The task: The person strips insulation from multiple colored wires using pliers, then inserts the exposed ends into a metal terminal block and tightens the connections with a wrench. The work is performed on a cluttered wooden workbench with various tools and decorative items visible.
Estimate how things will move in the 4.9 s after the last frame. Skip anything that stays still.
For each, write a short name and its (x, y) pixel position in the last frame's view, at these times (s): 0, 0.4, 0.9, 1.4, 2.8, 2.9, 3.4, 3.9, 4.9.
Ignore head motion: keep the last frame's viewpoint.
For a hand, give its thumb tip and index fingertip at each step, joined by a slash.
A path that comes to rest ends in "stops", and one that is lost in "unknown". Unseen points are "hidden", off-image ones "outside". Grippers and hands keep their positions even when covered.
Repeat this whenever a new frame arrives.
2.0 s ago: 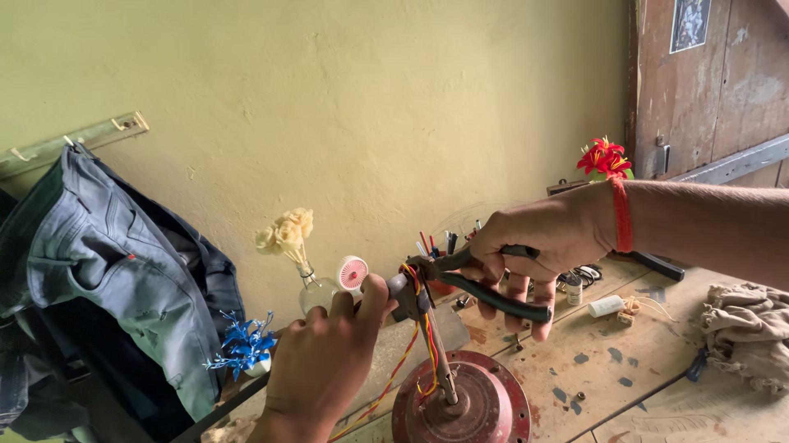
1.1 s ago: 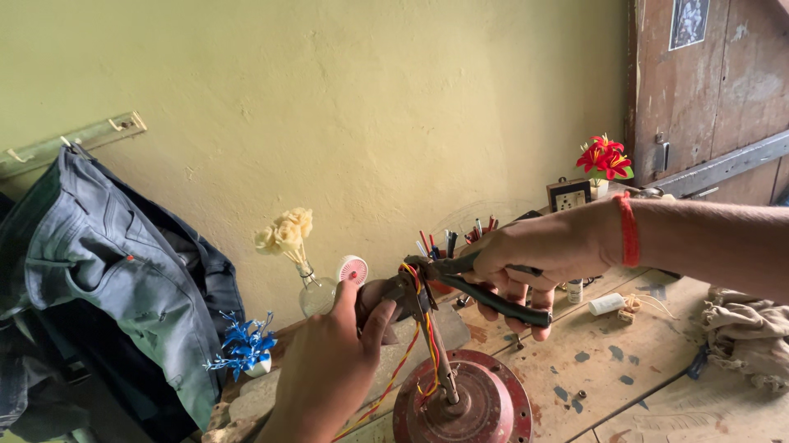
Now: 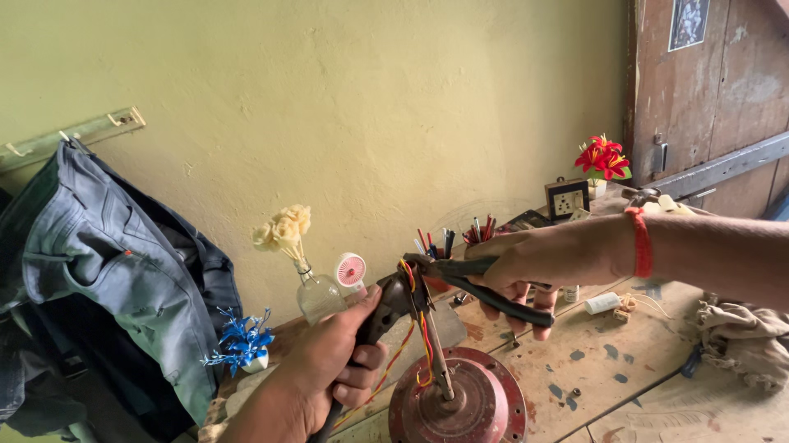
black-handled pliers: (471, 279) (476, 292) (520, 327) (522, 365) (527, 382) stops
adjustable wrench: (365, 337) (357, 358) (424, 407) (412, 420) outside stops
left hand: (375, 288)/(368, 331) (370, 338)/(359, 344) (436, 411)/(422, 364) (429, 414)/(405, 392) (387, 273)/(392, 276) (386, 272)/(392, 275) (387, 274)/(391, 272) (384, 272)/(387, 267) (388, 285)/(390, 272)
right hand: (483, 294)/(452, 289) (501, 299)/(454, 296) (534, 354)/(520, 304) (539, 384)/(530, 358) (424, 255)/(415, 266) (425, 257)/(417, 268) (426, 259)/(419, 266) (429, 260)/(416, 264) (432, 263)/(423, 264)

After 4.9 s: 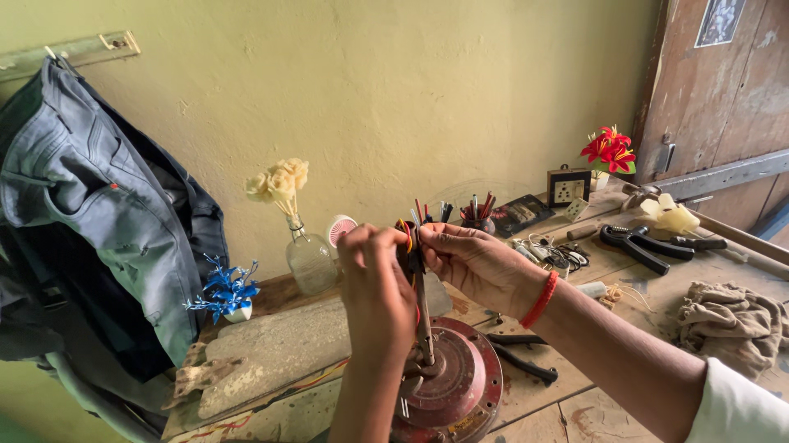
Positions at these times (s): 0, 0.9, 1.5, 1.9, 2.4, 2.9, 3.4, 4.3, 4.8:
metal shackle plate: (418, 251) (414, 252) (411, 248) (412, 251) (438, 244) (444, 328) (455, 352) stops
right hand: (433, 233)/(423, 233) (430, 232)/(428, 236) (423, 236)/(426, 241) (426, 238)/(429, 241) (431, 252)/(431, 250) (448, 317)/(455, 321) (475, 325)/(480, 321) (534, 333)/(529, 318) (391, 266)/(392, 264)

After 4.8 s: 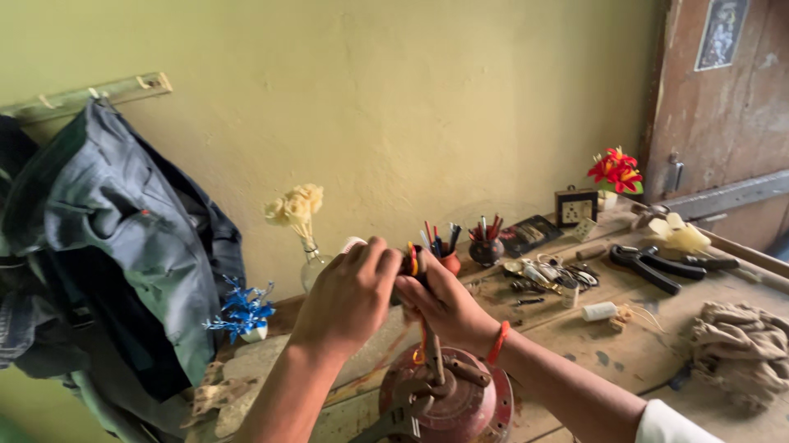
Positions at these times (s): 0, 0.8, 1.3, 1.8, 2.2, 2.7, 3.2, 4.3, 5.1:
metal shackle plate: hidden hidden hidden hidden (400, 264) (392, 265) (399, 261) (378, 270) (390, 264)
dark metal bolt: hidden hidden hidden hidden hidden (355, 259) hidden hidden (520, 331)
left hand: (389, 268)/(390, 259) (403, 264)/(393, 261) (400, 262)/(399, 262) (399, 265)/(398, 261) (384, 252)/(382, 259) (363, 259)/(368, 264) (547, 301)/(543, 298) (517, 319)/(505, 311) (398, 272)/(389, 252)
right hand: (398, 282)/(400, 280) (416, 277)/(408, 264) (413, 275)/(406, 263) (412, 275)/(404, 265) (402, 279)/(405, 263) (404, 274)/(406, 266) (402, 281)/(413, 260) (397, 285)/(402, 265) (398, 282)/(404, 257)

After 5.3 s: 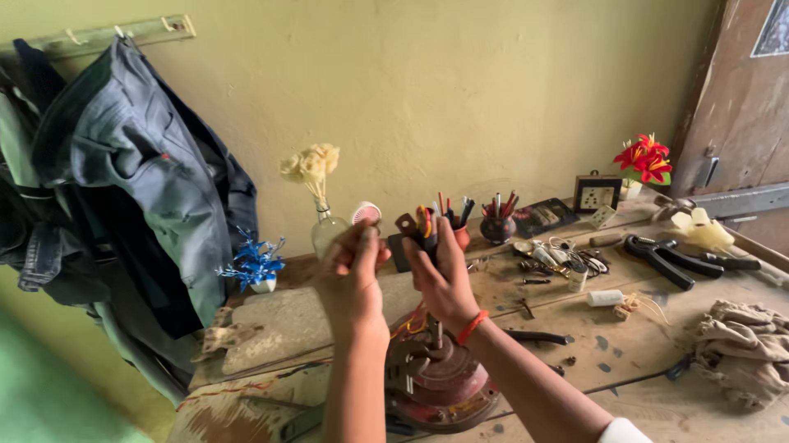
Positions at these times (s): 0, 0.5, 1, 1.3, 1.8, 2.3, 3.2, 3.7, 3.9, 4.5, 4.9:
metal shackle plate: (409, 228) (410, 227) (409, 227) (407, 226) (415, 222) (412, 226) (420, 224) hidden hidden hidden (418, 214)
dark metal bolt: (374, 225) (402, 232) (406, 226) (401, 228) (410, 225) (407, 229) hidden hidden hidden hidden hidden
left hand: (369, 229)/(370, 221) (394, 235)/(391, 224) (401, 228)/(396, 219) (396, 237)/(395, 218) (403, 229)/(401, 221) (400, 235)/(402, 218) (414, 249)/(414, 217) (418, 268)/(412, 209) (421, 270)/(411, 204) (435, 223)/(411, 216) (437, 228)/(419, 216)
right hand: (408, 245)/(418, 232) (411, 243)/(411, 234) (419, 240)/(410, 240) (419, 239)/(410, 239) (418, 240)/(409, 240) (419, 240)/(407, 237) (421, 247)/(418, 223) (444, 262)/(431, 235) (459, 278)/(450, 265) (486, 335)/(481, 320) (457, 343)/(456, 319)

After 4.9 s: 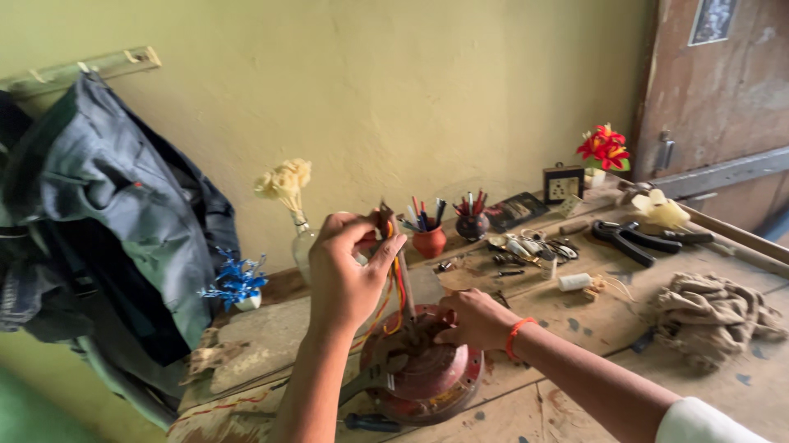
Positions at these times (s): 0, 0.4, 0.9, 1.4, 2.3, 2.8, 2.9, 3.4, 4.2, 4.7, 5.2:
metal shackle plate: (439, 327) (451, 329) (426, 241) (399, 212) (397, 214) (395, 210) (396, 209) (395, 206) (391, 210) (381, 209) (378, 208)
metal shackle plate: (383, 221) (377, 211) (384, 211) (383, 210) (383, 211) (383, 209) (384, 209) (384, 204) (378, 210) (367, 209) (363, 208)
left hand: (401, 233)/(386, 223) (381, 220)/(368, 208) (382, 222)/(379, 213) (382, 225)/(381, 215) (381, 228)/(381, 216) (386, 232)/(386, 217) (388, 231)/(388, 217) (378, 209)/(401, 220) (414, 218)/(397, 217) (411, 216)/(391, 218) (403, 214)/(385, 219)
right hand: (439, 339)/(438, 317) (450, 344)/(445, 326) (439, 235)/(428, 240) (410, 201)/(397, 199) (390, 209)/(378, 195) (390, 206)/(383, 198) (387, 210)/(384, 196) (387, 201)/(391, 194) (421, 199)/(415, 212) (471, 275)/(466, 269) (532, 344)/(528, 336)

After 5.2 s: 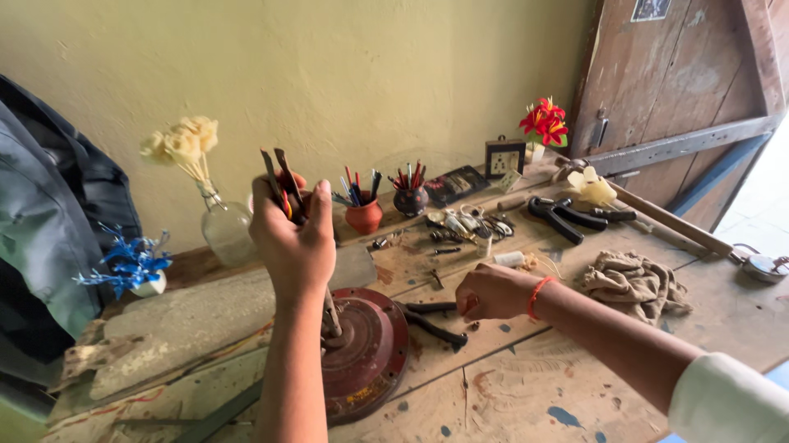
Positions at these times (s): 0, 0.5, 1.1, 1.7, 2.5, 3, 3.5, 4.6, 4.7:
metal shackle plate: (287, 176) (288, 173) (298, 175) stops
metal shackle plate: (271, 176) (273, 174) (284, 177) stops
small metal nut: (473, 326) (477, 328) (478, 329) (345, 192) (305, 192) stops
left hand: (322, 184)/(300, 189) (320, 182)/(301, 185) (324, 187)/(309, 186) (296, 200)/(313, 190) (299, 206)/(318, 195) (298, 206)/(318, 193) (298, 200)/(308, 179) stops
right hand: (470, 318)/(467, 310) (485, 327)/(478, 322) (488, 334)/(485, 327) (364, 202)/(363, 202) (334, 198)/(332, 196) (334, 201)/(329, 201) (332, 198)/(326, 191) (335, 195)/(328, 197) (334, 196)/(328, 198)

